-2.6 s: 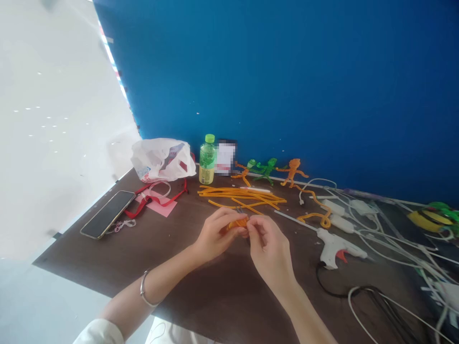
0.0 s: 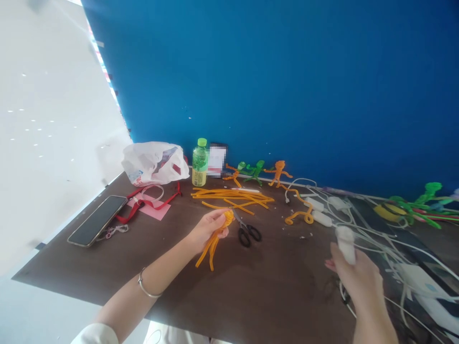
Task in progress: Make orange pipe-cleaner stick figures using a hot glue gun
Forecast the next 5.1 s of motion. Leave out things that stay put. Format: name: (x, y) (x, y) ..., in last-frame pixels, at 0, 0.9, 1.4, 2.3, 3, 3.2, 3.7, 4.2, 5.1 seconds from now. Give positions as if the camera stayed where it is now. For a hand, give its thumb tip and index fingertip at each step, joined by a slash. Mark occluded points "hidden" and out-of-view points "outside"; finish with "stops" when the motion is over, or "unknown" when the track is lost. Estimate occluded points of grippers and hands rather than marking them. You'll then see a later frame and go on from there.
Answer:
orange pipe-cleaner figure with coiled head and loose strands: (219, 230) (218, 229) (220, 226) (228, 222) (230, 224) (230, 224) (230, 225) (227, 222) (224, 222)
white hot glue gun: (346, 245) (292, 222) (285, 232) (283, 245) (280, 245) (280, 245) (280, 246) (279, 250) (291, 245)
left hand: (225, 216)/(232, 213) (225, 215)/(230, 211) (228, 219)/(232, 211) (231, 228)/(235, 213) (232, 231)/(236, 217) (233, 231)/(237, 218) (232, 230)/(236, 218) (230, 227)/(233, 214) (225, 218)/(231, 209)
right hand: (326, 239)/(328, 242) (288, 228)/(276, 229) (284, 252)/(267, 242) (268, 250)/(260, 255) (266, 250)/(260, 256) (265, 250)/(262, 259) (266, 254)/(268, 269) (262, 252)/(267, 271) (289, 253)/(268, 253)

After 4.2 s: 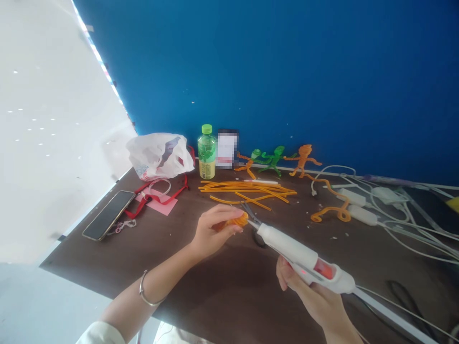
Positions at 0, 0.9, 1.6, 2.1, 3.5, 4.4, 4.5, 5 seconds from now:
orange pipe-cleaner figure with coiled head and loose strands: (235, 223) (231, 222) (234, 221) (233, 221) (224, 203) (226, 204) (225, 206) (228, 209)
white hot glue gun: (304, 261) (324, 259) (303, 261) (301, 261) (322, 238) stops
black-handled scissors: (255, 226) (255, 226) (255, 226) (255, 226) (258, 227) (273, 270) (279, 274) (253, 266)
left hand: (239, 228)/(243, 213) (231, 218)/(240, 207) (235, 223)/(242, 212) (236, 224)/(241, 210) (225, 205)/(227, 195) (225, 209)/(228, 197) (226, 211)/(229, 198) (228, 216)/(231, 202)
right hand: (280, 260)/(287, 283) (319, 268)/(289, 262) (287, 269)/(284, 290) (285, 264)/(285, 290) (264, 237)/(269, 241) (281, 280)/(280, 281) (280, 287)/(280, 290) (250, 272)/(250, 287)

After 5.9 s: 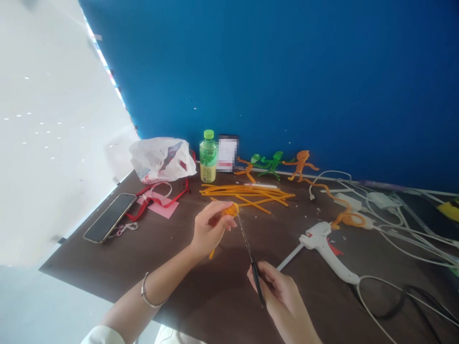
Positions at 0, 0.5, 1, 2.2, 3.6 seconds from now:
orange pipe-cleaner figure with coiled head and loose strands: (229, 212) (229, 211) (229, 211) (222, 226) (219, 224)
black-handled scissors: (253, 264) (251, 263) (251, 264) (250, 264) (237, 260)
left hand: (231, 216)/(233, 204) (230, 215)/(233, 203) (231, 215)/(233, 204) (227, 212)/(230, 204) (222, 207)/(227, 201)
right hand: (247, 271)/(255, 291) (247, 271)/(252, 290) (247, 269)/(252, 290) (252, 268)/(244, 284) (243, 266)/(232, 281)

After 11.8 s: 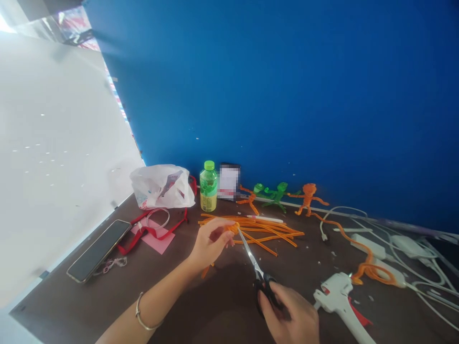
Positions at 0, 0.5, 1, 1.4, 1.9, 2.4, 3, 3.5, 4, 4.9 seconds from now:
orange pipe-cleaner figure with coiled head and loose strands: (232, 229) (231, 230) (231, 229) (231, 231) (232, 231) (232, 232) (232, 231) (231, 232) (230, 231) (221, 243)
left hand: (232, 232)/(236, 225) (231, 234)/(235, 226) (231, 233)/(236, 226) (231, 234)/(235, 227) (230, 234)/(235, 227) (231, 235)/(235, 228) (231, 235)/(235, 228) (231, 235)/(235, 227) (230, 233)/(233, 225) (225, 226)/(227, 221)
right hand: (263, 289)/(265, 290) (263, 289)/(265, 288) (263, 287)/(267, 286) (262, 284)/(268, 284) (262, 287)/(267, 287) (261, 288)/(266, 286) (262, 287)/(267, 286) (258, 292)/(259, 298) (265, 289)/(257, 305) (272, 293)/(264, 319)

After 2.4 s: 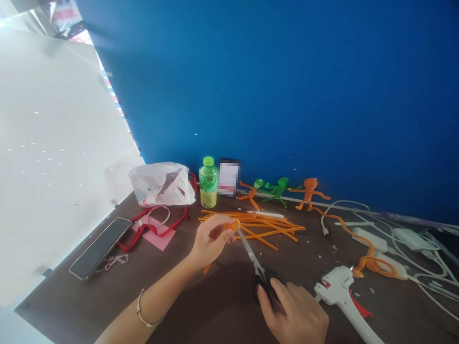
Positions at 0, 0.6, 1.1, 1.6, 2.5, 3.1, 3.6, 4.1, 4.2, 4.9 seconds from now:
orange pipe-cleaner figure with coiled head and loose strands: (232, 227) (232, 227) (231, 227) (230, 227) (221, 239) (223, 247) (228, 262) (229, 269) (233, 268) (233, 278)
black-handled scissors: (260, 271) (259, 272) (258, 273) (257, 273) (258, 277) (262, 247) (267, 247) stops
left hand: (231, 230)/(235, 223) (231, 230)/(235, 223) (231, 230)/(235, 223) (230, 228)/(233, 221) (224, 221)/(227, 216) (236, 229)/(240, 226) (246, 252)/(250, 254) (250, 263)/(253, 268) (251, 270)/(253, 270) (248, 278)/(253, 280)
right hand: (262, 282)/(267, 280) (263, 282)/(267, 280) (259, 286)/(260, 293) (266, 283)/(258, 299) (273, 287)/(265, 313) (275, 255)/(272, 262) (256, 264)/(249, 254) (255, 271)/(249, 269) (255, 273)/(248, 271) (251, 282)/(248, 279)

